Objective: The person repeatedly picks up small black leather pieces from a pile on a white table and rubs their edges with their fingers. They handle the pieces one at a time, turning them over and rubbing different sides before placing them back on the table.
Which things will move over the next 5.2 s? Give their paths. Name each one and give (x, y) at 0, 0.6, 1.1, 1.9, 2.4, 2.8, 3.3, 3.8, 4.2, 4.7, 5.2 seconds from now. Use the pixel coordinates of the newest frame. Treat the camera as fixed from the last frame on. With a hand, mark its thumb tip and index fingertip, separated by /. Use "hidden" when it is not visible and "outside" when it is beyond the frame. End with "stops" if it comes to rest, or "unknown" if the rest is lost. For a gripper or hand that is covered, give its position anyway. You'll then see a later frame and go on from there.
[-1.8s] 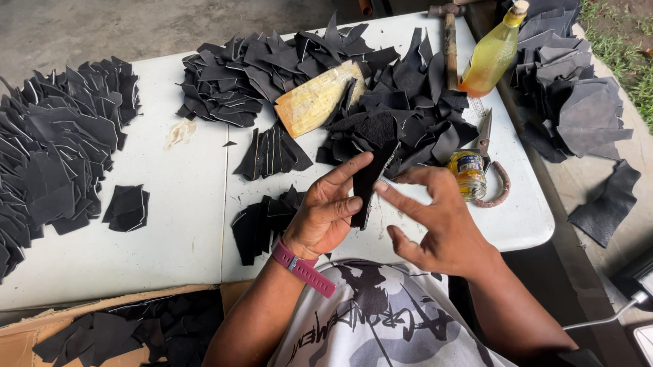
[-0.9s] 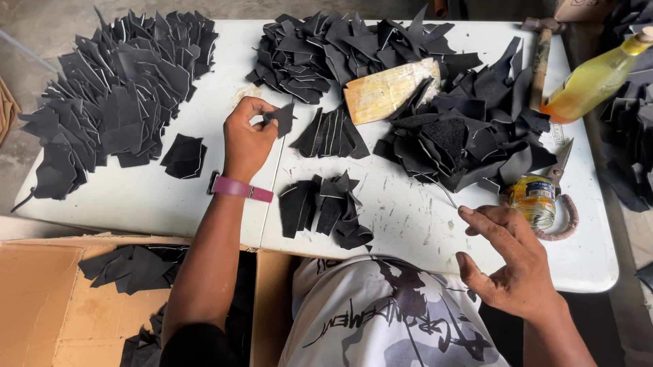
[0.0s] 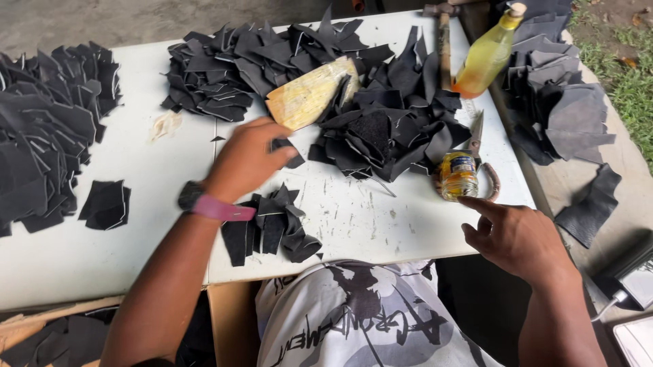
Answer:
triangular black leather piece: hidden (354, 89) (365, 122) (410, 157) (401, 181) (382, 170) (301, 106) (296, 103) (322, 80) (351, 63) (347, 79)
yellow stained rectangular board: (311, 94) (311, 94) (311, 94) (311, 94) (311, 94) (311, 94) (311, 94) (324, 90) (335, 42) (375, 71) (369, 83)
left hand: (291, 152)/(288, 134) (349, 117)/(342, 115) (364, 121)/(359, 127) (389, 173)/(375, 141) (396, 195)/(411, 165) (372, 187)/(384, 155) (297, 122)/(301, 91) (291, 115)/(292, 87) (313, 93)/(319, 57) (340, 82)/(349, 40) (339, 89)/(316, 26)
right hand: (465, 231)/(462, 200) (471, 228)/(464, 194) (468, 206)/(481, 164) (438, 152)/(481, 94) (423, 150)/(459, 95) (424, 150)/(453, 103) (396, 115)/(424, 58) (350, 74)/(362, 16) (382, 36)/outside (406, 47)/outside (402, 57)/outside

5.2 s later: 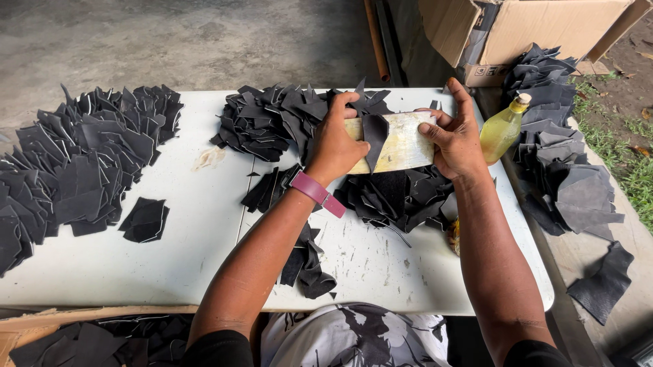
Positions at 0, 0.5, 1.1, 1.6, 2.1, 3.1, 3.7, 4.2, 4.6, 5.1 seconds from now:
triangular black leather piece: (374, 138) (373, 134) (377, 133) (295, 107) hidden hidden hidden hidden hidden hidden
yellow stained rectangular board: (393, 143) (385, 145) (384, 146) (405, 163) (423, 217) (340, 121) (363, 140) (383, 136) stops
long black leather piece: hidden hidden hidden hidden hidden hidden hidden (390, 138) (402, 174) (391, 182)
left hand: (367, 144)/(355, 95) (360, 146)/(378, 125) (355, 154)/(383, 123) (283, 111)/(286, 88) (338, 153)/(343, 110) (325, 139)/(323, 124) (348, 153)/(344, 133) (382, 154)/(377, 125) (387, 181)/(388, 151) (394, 185)/(377, 156)
right hand: (422, 125)/(451, 83) (420, 129)/(449, 89) (422, 129)/(458, 86) (455, 152)/(493, 112) (482, 213)/(501, 160) (370, 167)/(389, 112) (415, 184)/(421, 138) (446, 216)/(489, 174) (413, 186)/(445, 150) (401, 205)/(431, 164)

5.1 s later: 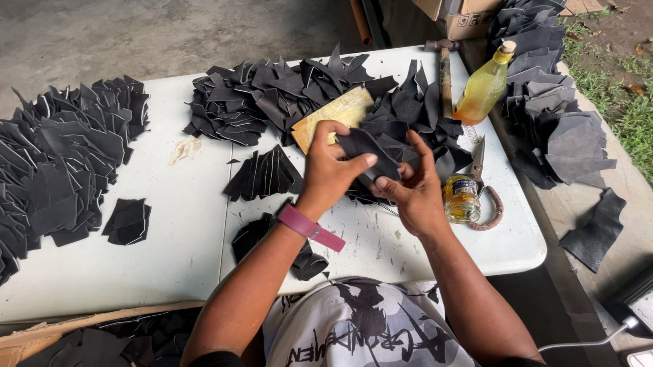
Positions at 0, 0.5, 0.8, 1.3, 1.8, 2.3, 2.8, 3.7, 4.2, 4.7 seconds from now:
long black leather piece: (369, 157) (382, 187) (384, 194) (370, 205) (368, 214) (369, 218) (364, 220) (359, 222) (359, 216) (370, 223)
left hand: (372, 160)/(353, 131) (367, 209)/(364, 204) (373, 212)/(371, 174) (378, 199)/(381, 178) (377, 197)/(381, 176) (380, 198)/(382, 180) (372, 198)/(374, 177) (365, 197)/(368, 176) (362, 204)/(358, 177) (378, 211)/(376, 185)
right hand: (381, 180)/(410, 134) (407, 169)/(451, 118) (405, 164)/(453, 110) (401, 176)/(427, 125) (411, 226)/(394, 178) (399, 212)/(394, 169) (402, 232)/(388, 199) (397, 250)/(380, 215) (468, 255)/(463, 218) (455, 262)/(438, 225)

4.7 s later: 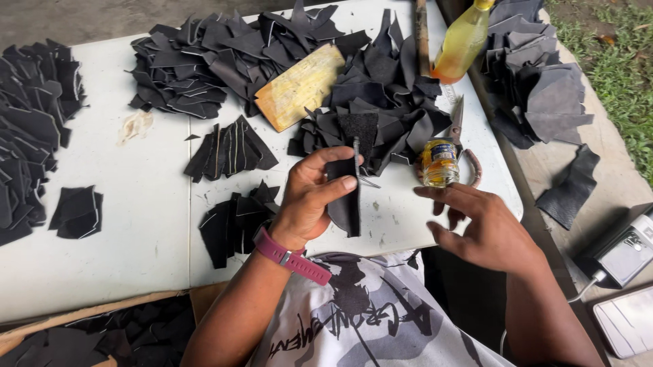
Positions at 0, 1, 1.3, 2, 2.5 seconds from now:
long black leather piece: (345, 196) (346, 168) (346, 172) (340, 171) (335, 167)
left hand: (353, 182)/(350, 154) (350, 172)/(345, 147) (348, 180)/(347, 149) (342, 198)/(343, 136) (339, 196)/(338, 139)
right hand: (434, 229)/(417, 192) (363, 214)/(385, 149) (371, 215)/(364, 166) (374, 231)/(358, 186) (373, 243)/(356, 214)

